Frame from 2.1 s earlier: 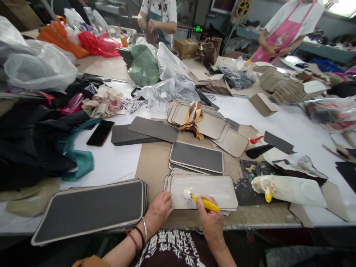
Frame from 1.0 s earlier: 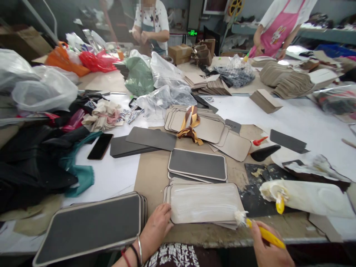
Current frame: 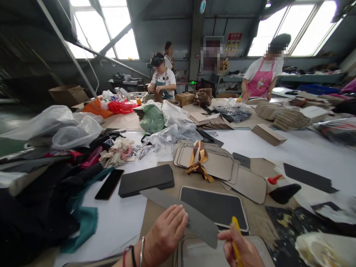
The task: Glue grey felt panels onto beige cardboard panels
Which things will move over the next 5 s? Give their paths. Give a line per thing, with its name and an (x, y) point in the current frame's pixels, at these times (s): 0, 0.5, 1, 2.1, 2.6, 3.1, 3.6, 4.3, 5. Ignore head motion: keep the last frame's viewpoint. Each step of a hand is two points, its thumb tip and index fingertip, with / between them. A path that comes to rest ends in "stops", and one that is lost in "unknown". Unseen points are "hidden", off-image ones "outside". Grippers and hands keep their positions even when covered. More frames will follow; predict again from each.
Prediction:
yellow-handled glue brush: outside outside hidden outside (274, 263) (275, 264) (271, 260) outside outside
grey felt panel: (181, 215) outside outside outside outside outside outside outside outside
beige cardboard panel: (222, 254) (222, 254) (222, 254) (222, 254) (222, 254) (222, 254) (222, 254) outside outside
left hand: (182, 225)/(189, 217) outside outside (189, 263)/outside (187, 258)/outside (187, 259)/outside (187, 258)/outside (182, 264)/(179, 262) outside/(173, 265)

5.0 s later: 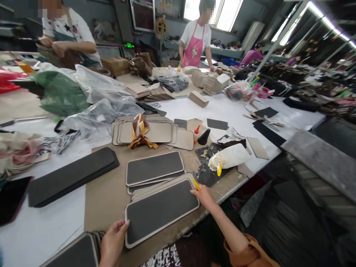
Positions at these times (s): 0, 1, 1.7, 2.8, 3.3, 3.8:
grey felt panel: (162, 211) (167, 202) (167, 202) (165, 204) (164, 204) (167, 202)
beige cardboard panel: (162, 211) (167, 202) (168, 202) (165, 204) (164, 204) (167, 202)
left hand: (128, 221)/(127, 221) (131, 212)/(130, 217) stops

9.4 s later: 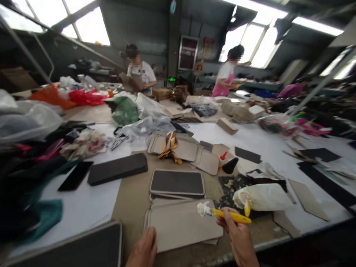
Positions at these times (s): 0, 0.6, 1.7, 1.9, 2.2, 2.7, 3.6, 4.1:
yellow-handled glue brush: (224, 214) (166, 220) (183, 241) (167, 245) (169, 245) (199, 231) (229, 221) (172, 248)
left hand: (150, 246)/(156, 247) (154, 258)/(160, 252) (153, 240)/(160, 232) (150, 225)/(156, 223) (150, 221)/(157, 222) (146, 256)/(152, 249) stops
right hand: (225, 212)/(223, 211) (166, 216)/(168, 218) (182, 240)/(179, 237) (164, 245)/(161, 244) (169, 243)/(169, 243) (197, 228)/(200, 230) (226, 219)/(226, 220) (175, 247)/(172, 246)

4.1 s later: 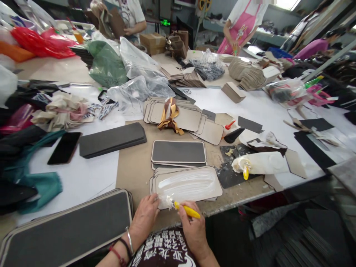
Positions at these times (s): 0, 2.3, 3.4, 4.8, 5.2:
yellow-handled glue brush: (181, 208) (155, 142) (243, 200) (222, 178) (219, 177)
grey felt panel: (112, 139) (104, 131) (192, 206) (191, 186) (188, 187)
left hand: (155, 208)/(162, 204) (108, 137)/(114, 138) (153, 205)/(154, 204) (160, 189)/(157, 193) (162, 187)/(157, 193)
right hand: (184, 207)/(181, 205) (149, 133)/(153, 144) (230, 199)/(226, 196) (214, 179)/(218, 183) (215, 179)/(216, 182)

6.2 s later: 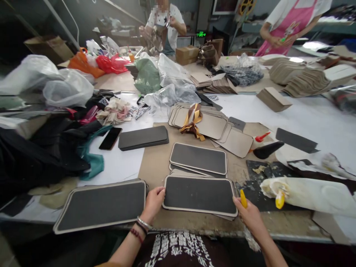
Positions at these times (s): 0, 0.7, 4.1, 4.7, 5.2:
yellow-handled glue brush: (245, 206) (239, 208) hidden (194, 189) (197, 184)
grey felt panel: (199, 194) (193, 195) (101, 207) stops
beige cardboard panel: (199, 194) (195, 194) (99, 206) stops
left hand: (165, 189)/(167, 190) (167, 189)/(163, 189) (57, 206)/(62, 208) (131, 194)/(132, 188) (165, 209)/(173, 200)
right hand: (235, 198)/(234, 202) (229, 205)/(232, 207) unknown

